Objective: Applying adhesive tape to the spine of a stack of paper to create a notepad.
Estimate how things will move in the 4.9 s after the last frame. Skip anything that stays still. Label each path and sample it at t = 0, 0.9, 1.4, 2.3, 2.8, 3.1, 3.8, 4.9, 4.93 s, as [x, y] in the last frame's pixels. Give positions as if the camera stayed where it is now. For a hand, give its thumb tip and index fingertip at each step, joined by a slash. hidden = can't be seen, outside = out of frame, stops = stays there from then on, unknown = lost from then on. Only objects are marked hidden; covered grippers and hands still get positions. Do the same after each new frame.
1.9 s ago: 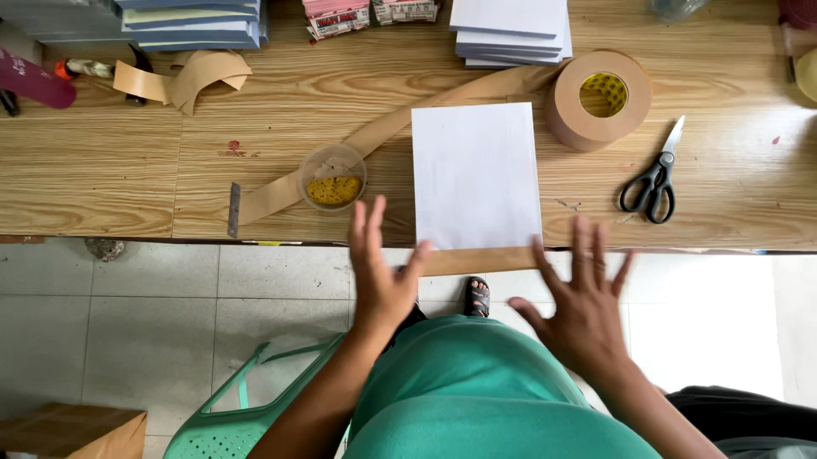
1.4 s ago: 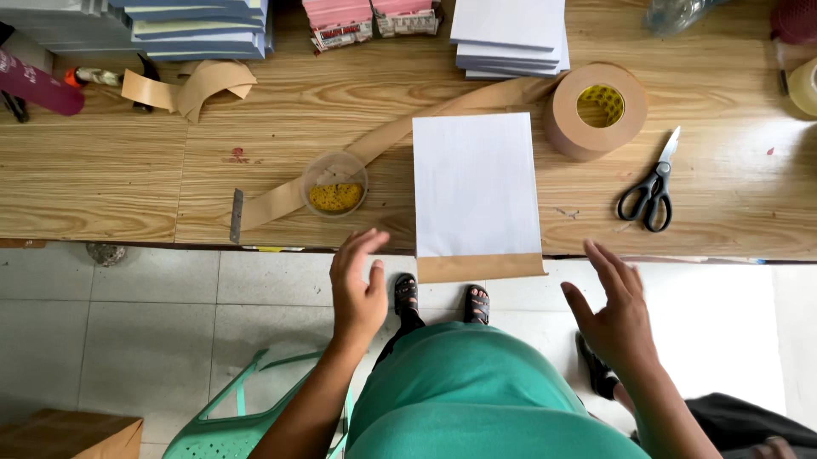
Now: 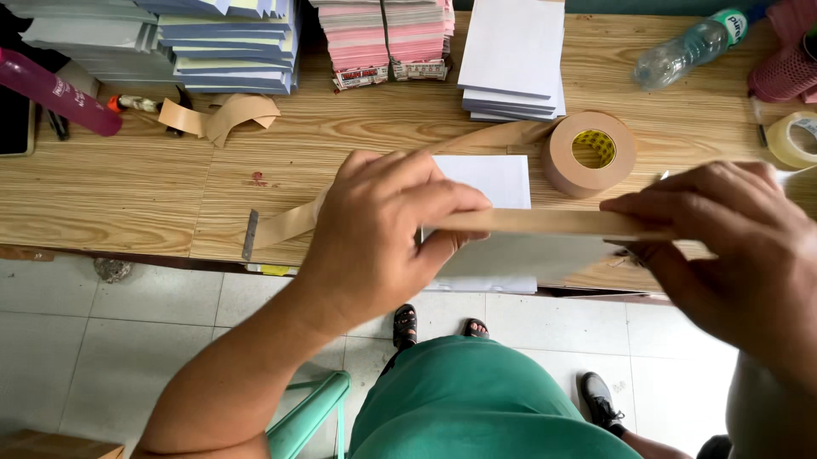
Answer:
white notepad with brown taped spine and cardboard back: [536, 242] [480, 245] [481, 247] stops
left hand: [470, 225]/[481, 203] [460, 180]/[461, 171] [445, 187]/[443, 176] [457, 183]/[458, 180] [453, 199]/[456, 197] [486, 195]/[488, 165] [477, 222]/[443, 177] [466, 228]/[442, 180] [468, 228]/[440, 180]
right hand: [617, 221]/[608, 201] [489, 186]/[488, 171] [512, 189]/[512, 171] [492, 186]/[487, 182] [499, 199]/[488, 196] [505, 208]/[490, 198] [476, 205]/[475, 185] [456, 225]/[471, 180] [462, 223]/[479, 179]

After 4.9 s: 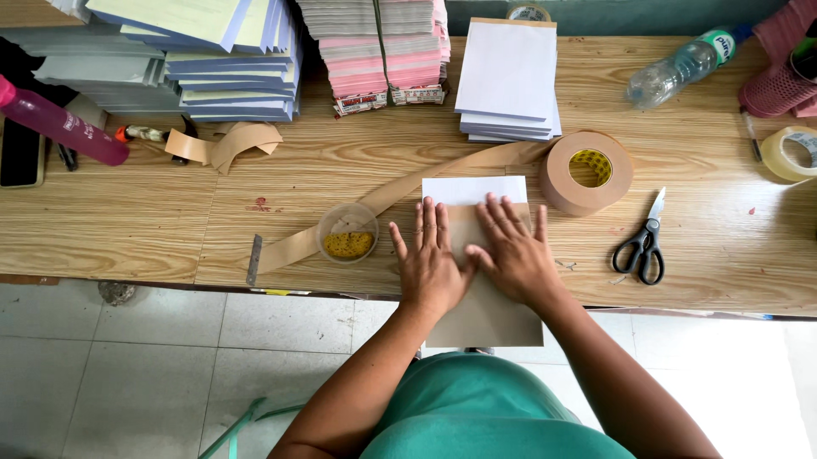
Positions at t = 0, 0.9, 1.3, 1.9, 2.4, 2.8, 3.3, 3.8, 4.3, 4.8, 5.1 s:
white notepad with brown taped spine and cardboard back: [481, 278] [481, 274] [480, 277] [480, 275] [485, 261] [519, 254] [521, 261] [552, 275] [568, 329] [561, 326] [559, 320]
black-handled scissors: [646, 238] [646, 238] [646, 238] [646, 238] [646, 238] [646, 238] [646, 235] [655, 257] [640, 266] [602, 301] [600, 302]
left hand: [469, 255]/[440, 208] [467, 223]/[424, 182] [460, 226]/[431, 174] [432, 259]/[406, 231] [391, 233]/[385, 212] [437, 236]/[444, 230] [455, 245]/[460, 239] [477, 257]/[484, 248] [498, 275]/[508, 261] [503, 283]/[515, 269] [503, 285]/[516, 273]
right hand: [462, 250]/[478, 205] [488, 214]/[514, 188] [486, 226]/[494, 187] [478, 343]/[453, 297] [513, 317]/[496, 296] [585, 254]/[583, 234] [626, 255]/[642, 250] [643, 282]/[668, 291] [653, 326]/[665, 257] [627, 339]/[629, 291] [631, 341]/[632, 301]

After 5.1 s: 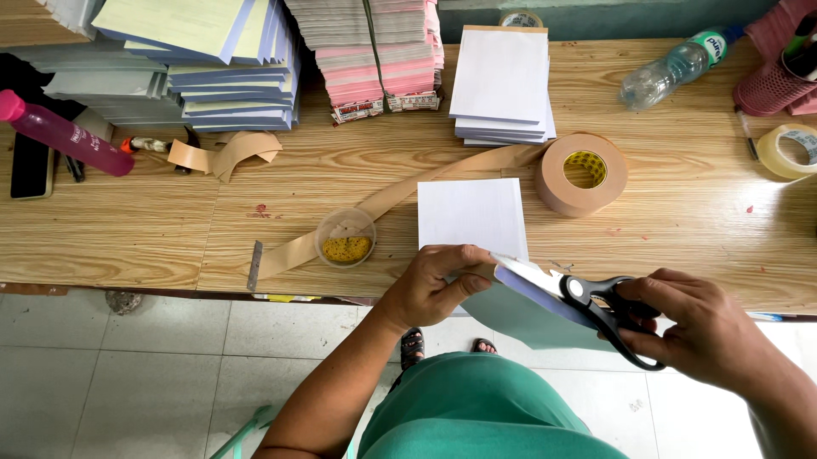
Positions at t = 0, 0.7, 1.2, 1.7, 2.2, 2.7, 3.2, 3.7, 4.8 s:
white notepad with brown taped spine and cardboard back: [543, 312] [570, 341] [571, 345] [565, 337] [574, 328] [540, 338] [558, 303] [557, 307] [568, 300]
black-handled scissors: [587, 297] [606, 307] [617, 276] [601, 281] [601, 294] [626, 254] [733, 197] [679, 195] [609, 267]
left hand: [488, 280]/[501, 268] [497, 284]/[511, 272] [500, 283]/[516, 273] [503, 264]/[519, 253] [508, 268]/[521, 263] [501, 254]/[517, 249] [521, 254]/[537, 236] [524, 259]/[538, 243] [507, 243]/[521, 235]
right hand: [619, 334]/[619, 295] [637, 346]/[633, 291] [636, 311]/[647, 279] [619, 336]/[636, 265] [627, 323]/[644, 286] [637, 295]/[658, 249] [628, 266]/[626, 219] [588, 255]/[605, 243] [618, 286]/[635, 259]

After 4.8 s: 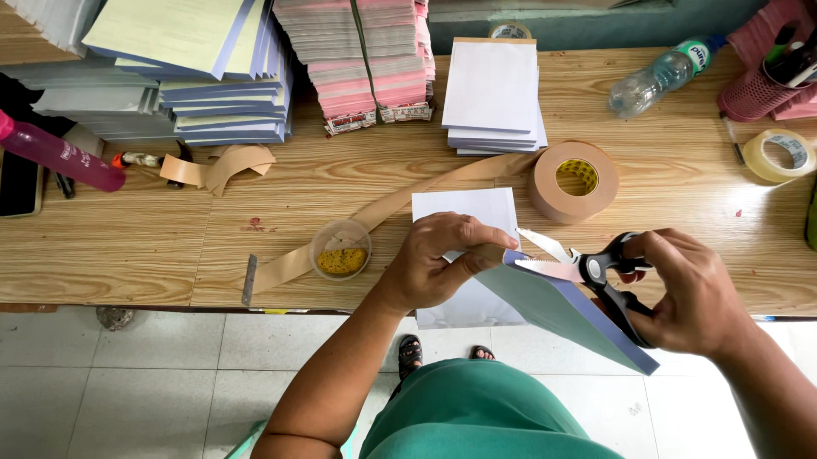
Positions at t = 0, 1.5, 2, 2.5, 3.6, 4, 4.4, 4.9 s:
white notepad with brown taped spine and cardboard back: [559, 310] [495, 349] [494, 351] [519, 238] [509, 241] [512, 230] [522, 232] [493, 248]
black-handled scissors: [600, 274] [617, 244] [601, 254] [612, 219] [565, 206] [673, 140] [663, 228] [658, 226]
left hand: [498, 254]/[511, 247] [488, 276]/[515, 264] [490, 277]/[511, 270] [476, 214]/[486, 205] [478, 202]/[485, 195] [473, 202]/[483, 190] [473, 206]/[484, 198] [423, 192]/[415, 181]
right hand: [608, 293]/[625, 266] [629, 262]/[657, 230] [616, 282]/[641, 237] [619, 271]/[636, 219] [595, 209]/[622, 209] [647, 180]/[686, 181] [665, 235]/[688, 239] [595, 235]/[551, 231]

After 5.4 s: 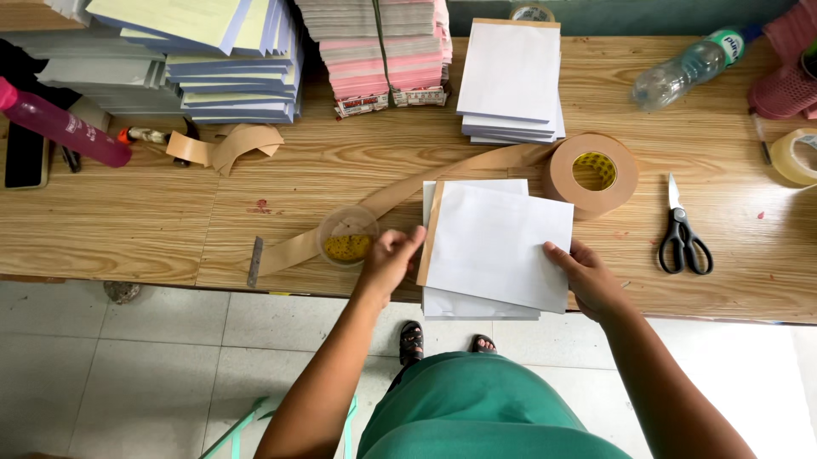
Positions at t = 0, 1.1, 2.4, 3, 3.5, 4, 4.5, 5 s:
white notepad with brown taped spine and cardboard back: [495, 246] [543, 33] [481, 51] stops
cut strip of brown paper tape: [239, 140] [239, 140] [262, 142] [304, 229] [333, 243] [348, 258] [351, 271] [332, 256]
left hand: [418, 229]/[410, 240] [331, 289]/[336, 284] [238, 167]/[245, 137] [274, 223]/[275, 220] [319, 247]/[328, 201] [338, 256]/[351, 235] [343, 259]/[354, 241] [329, 273]/[335, 233]
right hand: [543, 241]/[540, 242] [555, 94]/[564, 102] [436, 253]/[439, 232] [330, 247]/[332, 245] [353, 254]/[359, 246] [361, 274]/[361, 268] [361, 296]/[357, 291] [350, 259]/[346, 249]

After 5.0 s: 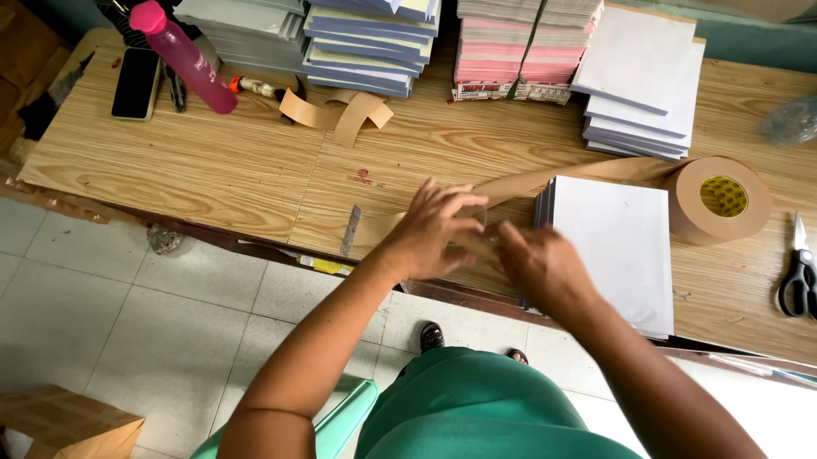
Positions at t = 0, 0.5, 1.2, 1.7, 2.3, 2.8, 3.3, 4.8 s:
cut strip of brown paper tape: [475, 242] [452, 217] [453, 250] [461, 267] [464, 270] [553, 331] [631, 351] [625, 332]
left hand: [471, 259]/[488, 220] [447, 202]/[441, 196] [443, 245]/[461, 235] [447, 250]/[465, 239] [442, 250]/[464, 243] [494, 309]/[491, 309] [567, 331]/[562, 338] [561, 313]/[549, 310]
right hand: [499, 249]/[497, 238] [463, 243]/[477, 230] [467, 266]/[475, 260] [470, 286]/[478, 275] [472, 301]/[476, 298] [599, 347]/[586, 345] [683, 352]/[682, 337] [675, 337]/[686, 325]

